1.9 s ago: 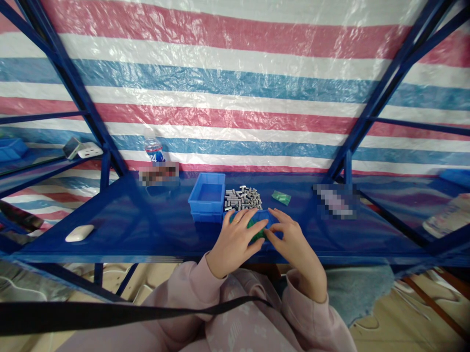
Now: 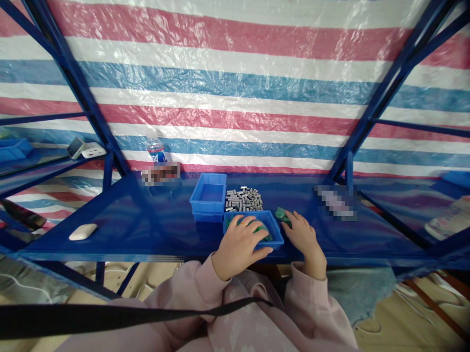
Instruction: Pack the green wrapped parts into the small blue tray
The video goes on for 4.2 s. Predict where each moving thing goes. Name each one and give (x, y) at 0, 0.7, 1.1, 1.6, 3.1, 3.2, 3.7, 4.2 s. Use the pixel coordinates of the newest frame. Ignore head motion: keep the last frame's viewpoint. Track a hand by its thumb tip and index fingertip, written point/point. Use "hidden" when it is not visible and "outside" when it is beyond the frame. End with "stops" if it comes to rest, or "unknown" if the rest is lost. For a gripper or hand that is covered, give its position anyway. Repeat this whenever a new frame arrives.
green wrapped packet: (283, 215) (293, 215) (273, 217) (263, 226) hidden hidden hidden hidden
small blue tray filled with green packets: (253, 231) (253, 231) (253, 231) (253, 231) (253, 231) (253, 231) (254, 230) (271, 236)
left hand: (274, 250)/(271, 237) (274, 250)/(270, 238) (273, 250)/(269, 238) (272, 250)/(269, 234) (250, 248)/(244, 218) (251, 249)/(244, 218) (254, 251)/(245, 219) (271, 257)/(262, 222)
right hand: (285, 221)/(286, 213) (292, 217)/(292, 212) (271, 217)/(271, 211) (268, 222)/(262, 221) (274, 228)/(269, 225) (274, 228)/(269, 225) (277, 230)/(273, 226) (294, 237)/(292, 229)

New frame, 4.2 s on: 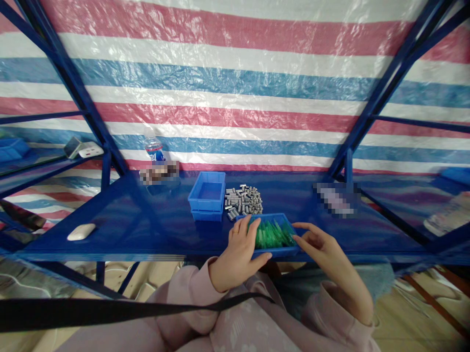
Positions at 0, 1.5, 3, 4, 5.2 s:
small blue tray filled with green packets: (269, 235) (297, 234) (301, 220) (296, 194) (295, 194)
empty small blue tray: (208, 190) (208, 190) (208, 190) (208, 189) (244, 208)
left hand: (270, 255)/(261, 220) (283, 261)/(295, 257) (269, 247)/(274, 223) (220, 205)/(218, 192) (237, 228)/(236, 229)
right hand: (293, 235)/(291, 227) (324, 240)/(322, 230) (303, 242)/(318, 224) (287, 205)/(309, 198) (304, 201)/(309, 189)

